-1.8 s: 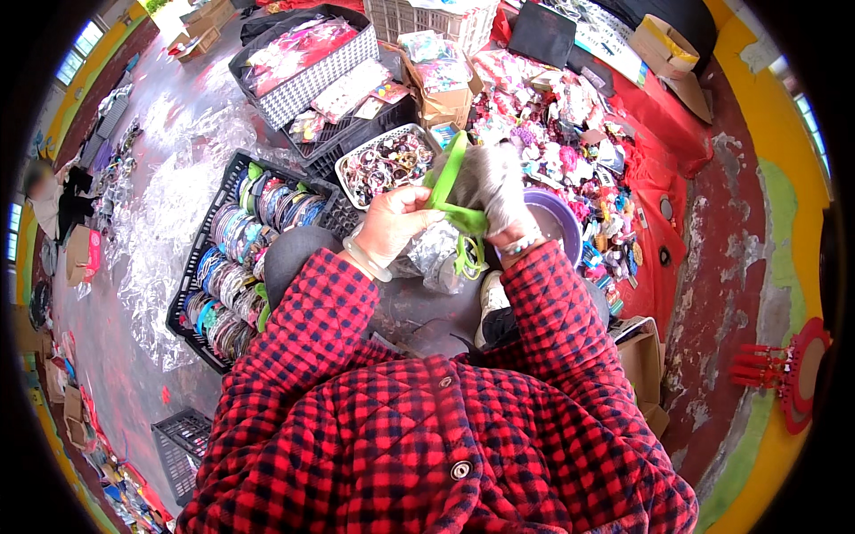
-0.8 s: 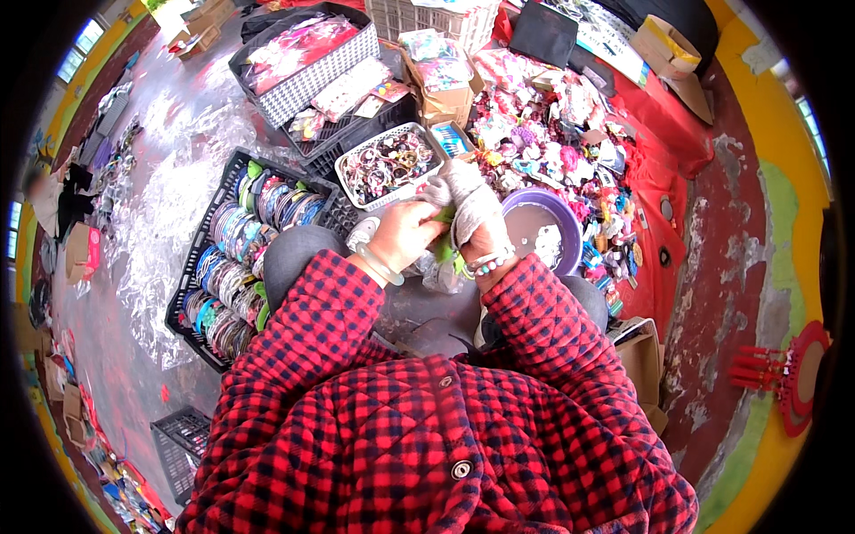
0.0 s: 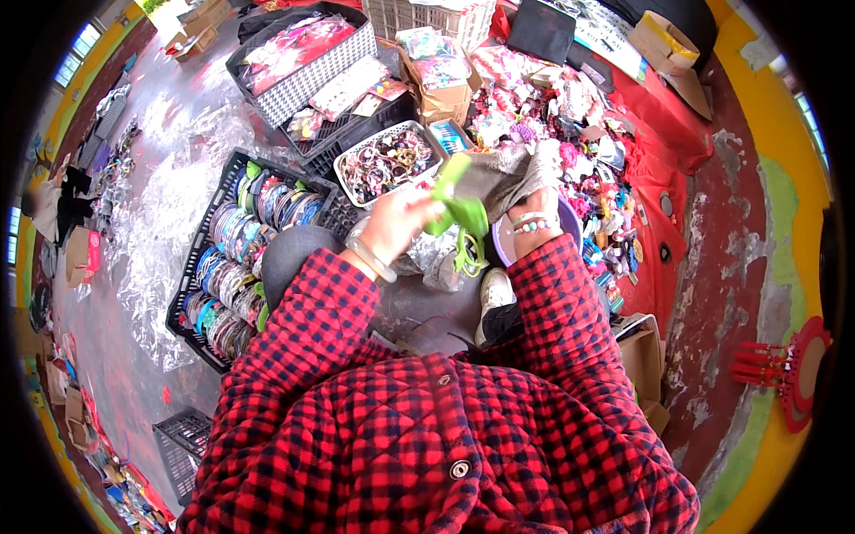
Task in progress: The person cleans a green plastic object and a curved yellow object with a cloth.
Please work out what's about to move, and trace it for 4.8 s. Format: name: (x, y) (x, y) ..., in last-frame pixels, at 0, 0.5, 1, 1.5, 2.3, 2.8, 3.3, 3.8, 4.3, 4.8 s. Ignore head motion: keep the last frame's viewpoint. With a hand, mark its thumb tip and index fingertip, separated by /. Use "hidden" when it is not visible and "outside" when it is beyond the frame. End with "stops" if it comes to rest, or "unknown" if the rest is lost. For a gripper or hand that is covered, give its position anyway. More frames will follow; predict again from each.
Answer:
green headband with ears: (457, 200) (420, 168) (423, 183) (410, 169) (400, 192) (415, 199) (397, 197) (415, 190) (381, 187) (366, 157)
gray-brown cloth: (508, 176) (452, 196) (448, 207) (439, 224) (432, 224) (452, 223) (465, 191) (448, 217) (444, 223) (466, 208)
left hand: (440, 206)/(441, 207) (409, 190)/(412, 187) (413, 191)/(422, 188) (383, 163)/(392, 168) (382, 167)/(397, 168) (394, 174)/(412, 178) (369, 167)/(384, 167) (413, 190)/(428, 186) (367, 155)/(384, 164) (397, 166)/(413, 151)
right hand: (548, 136)/(517, 139) (427, 174)/(426, 178) (418, 212)/(414, 199) (411, 231)/(411, 218) (412, 218)/(405, 214) (440, 188)/(417, 187) (441, 193)/(447, 184) (416, 208)/(416, 194) (426, 216)/(411, 198) (455, 164)/(436, 171)

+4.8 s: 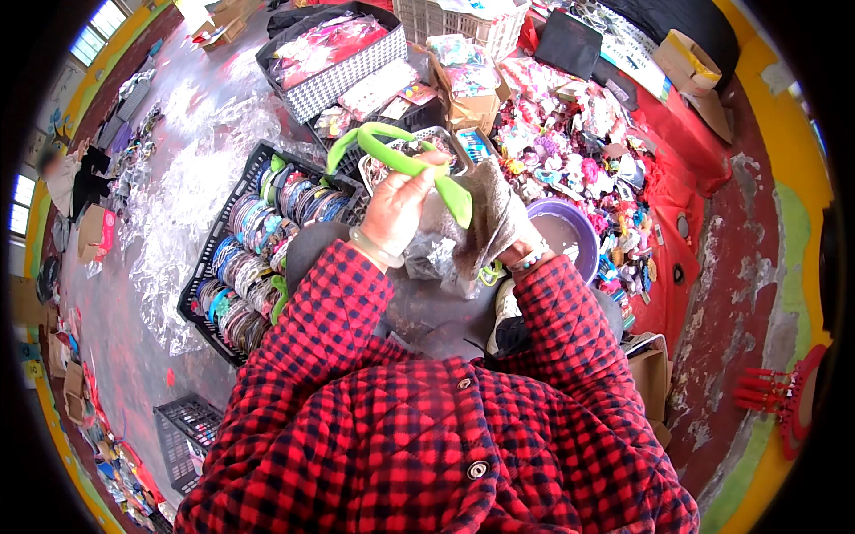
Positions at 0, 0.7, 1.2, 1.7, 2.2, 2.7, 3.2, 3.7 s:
gray-brown cloth: (490, 216) (464, 237) (470, 236) (471, 227) (488, 208) (469, 233) (491, 205) (468, 234)
left hand: (426, 171)/(443, 158) (450, 190)/(462, 178) (446, 186)/(459, 172) (438, 181)/(453, 169) (435, 183)/(451, 170) (444, 186)/(458, 177) (411, 165)/(425, 154) (446, 192)/(460, 181)
right hand: (482, 172)/(463, 178) (474, 191)/(457, 183) (472, 198)/(461, 189) (477, 175)/(455, 184) (459, 184)/(452, 188) (456, 209)/(448, 197) (489, 176)/(478, 178) (456, 195)/(442, 184)

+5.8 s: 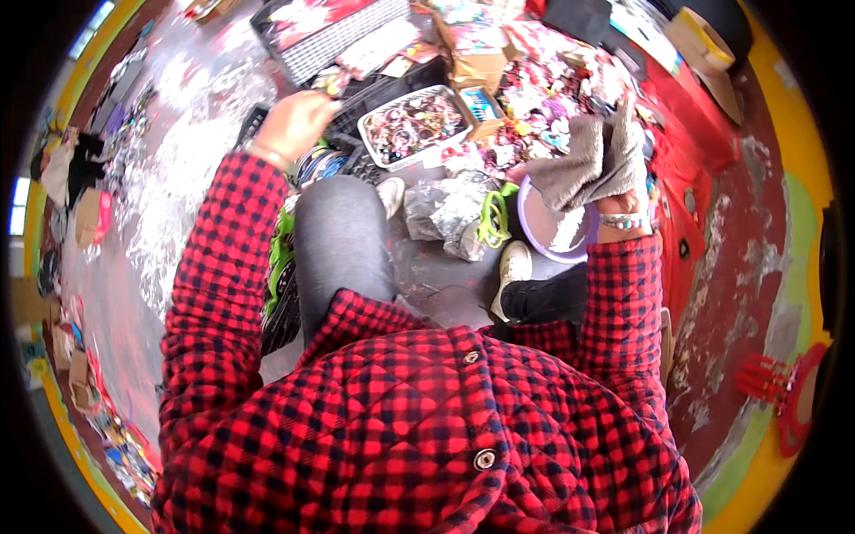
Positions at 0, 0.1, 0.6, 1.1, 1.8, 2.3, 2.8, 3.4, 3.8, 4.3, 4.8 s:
green headband with ears: (494, 218) (494, 218) (494, 218) (491, 216) (535, 125) (474, 157) (491, 174) (498, 181) (484, 174) (476, 160) (477, 146)
gray-brown cloth: (590, 163) (607, 158) (628, 172) (629, 163) (631, 165) (521, 158) (515, 153) (523, 150) (516, 148) (509, 141) (534, 170)
left hand: (338, 106)/(330, 110) (430, 132)/(427, 129) (472, 229)/(478, 224) (464, 230)/(470, 227) (515, 147)/(519, 149) (496, 180)/(508, 152) (498, 222)/(508, 200) (499, 213)/(512, 199) (499, 196)/(511, 184) (499, 186)/(507, 182) (482, 137)/(487, 147)
right hand: (610, 119)/(586, 119) (609, 113)/(596, 114) (658, 143)/(640, 122) (662, 145)/(651, 123) (658, 143)/(641, 131) (519, 135)/(505, 124) (529, 108)/(508, 113) (539, 106)/(522, 109) (515, 113)/(503, 112) (511, 141)/(499, 121) (553, 113)/(530, 129)

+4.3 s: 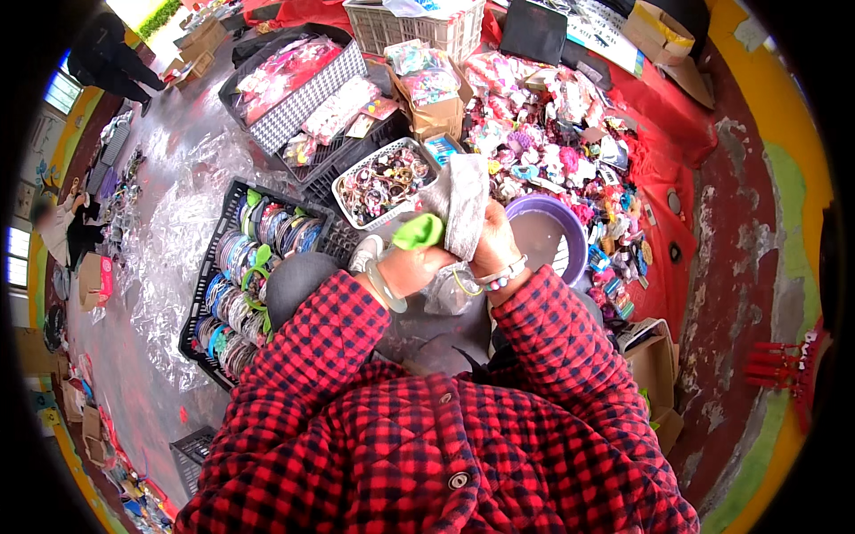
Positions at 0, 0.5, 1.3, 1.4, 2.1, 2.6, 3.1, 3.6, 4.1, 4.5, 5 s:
green headband with ears: (419, 234) (423, 217) (432, 284) (428, 291) (428, 270) (426, 307) (420, 211) (388, 188) (414, 213) (421, 190) (419, 180)
gray-brown cloth: (460, 200) (495, 220) (452, 229) (444, 233) (497, 194) (441, 235) (523, 185) (533, 178) (438, 204) (478, 187) (511, 189)
left hand: (454, 248)/(462, 243) (432, 202)/(440, 209) (453, 256)/(470, 222) (450, 252)/(464, 230) (438, 247)/(447, 258) (455, 263)/(467, 241) (418, 218)/(428, 197) (409, 199)/(408, 170) (432, 216)/(438, 188) (446, 235)/(461, 199) (426, 207)/(430, 172)
right hand: (461, 200)/(448, 181) (505, 158)/(486, 178) (446, 229)/(438, 212) (435, 235)/(438, 221) (480, 179)/(475, 168) (437, 212)/(430, 202) (571, 157)/(532, 143) (596, 161)/(558, 140) (431, 218)/(433, 187) (467, 186)/(475, 166) (539, 159)/(519, 151)

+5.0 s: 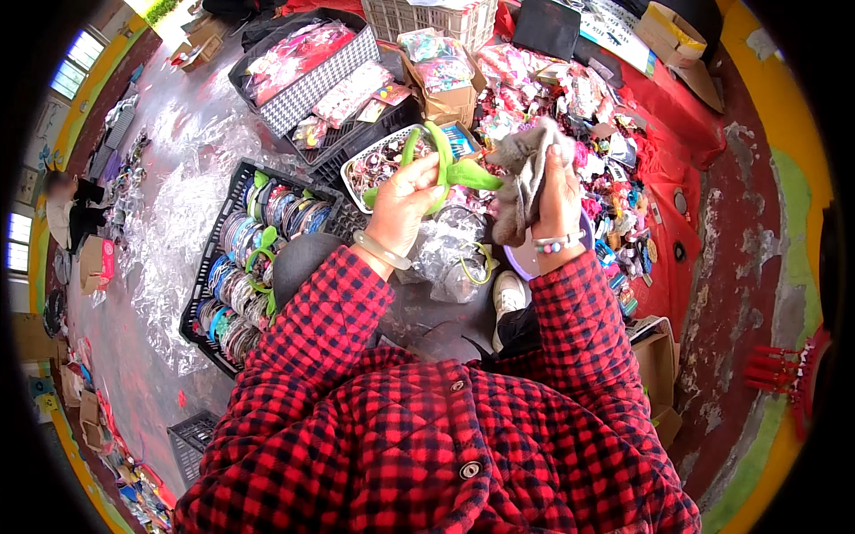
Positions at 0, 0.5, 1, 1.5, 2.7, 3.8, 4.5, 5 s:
green headband with ears: (436, 163) (426, 158) (423, 167) (409, 164) (411, 165) (418, 165) (411, 162) (448, 181)
gray-brown cloth: (526, 176) (476, 198) (493, 189) (527, 174) (533, 162) (512, 161) (501, 169) (468, 226)
left hand: (442, 189)/(447, 155) (447, 196)/(448, 158) (448, 191)/(451, 165) (426, 179)/(426, 154) (432, 185)/(429, 158) (437, 189)/(436, 160) (390, 157)/(397, 155) (433, 179)/(439, 179)
right hand: (555, 148)/(535, 140) (462, 188)/(460, 173) (486, 179)/(484, 159) (561, 147)/(545, 139) (534, 153)/(516, 154) (523, 159)/(501, 169) (530, 157)/(510, 152) (461, 203)/(458, 201)

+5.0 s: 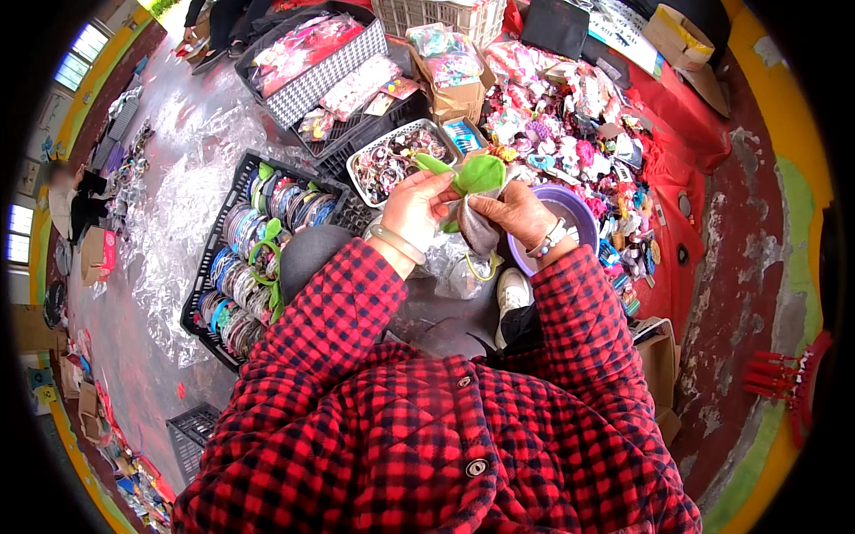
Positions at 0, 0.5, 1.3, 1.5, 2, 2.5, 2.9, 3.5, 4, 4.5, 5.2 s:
green headband with ears: (460, 176) (457, 177) (447, 186) (436, 180) (451, 143) (415, 161) (433, 154) (435, 162) (441, 168) (432, 171) (419, 160)
gray-brown cloth: (478, 222) (468, 221) (469, 216) (467, 220) (485, 204) (463, 223) (472, 213) (472, 210) (494, 203) (475, 209) (473, 196)
left hand: (445, 174)/(450, 174) (440, 166)/(449, 172) (437, 173)/(445, 175) (417, 161)/(428, 159) (447, 163)/(471, 162) (416, 150)/(431, 152) (457, 174)/(481, 175) (432, 158)/(447, 166) (438, 166)/(440, 158) (446, 173)/(453, 167) (419, 153)/(424, 148)
right hand: (473, 199)/(469, 196) (462, 205)/(465, 215) (460, 201)/(458, 207) (461, 204)/(458, 217) (480, 193)/(470, 186) (455, 213)/(453, 224) (462, 203)/(454, 190) (465, 201)/(456, 195) (480, 203)/(471, 197) (467, 194)/(460, 192) (475, 208)/(464, 195)

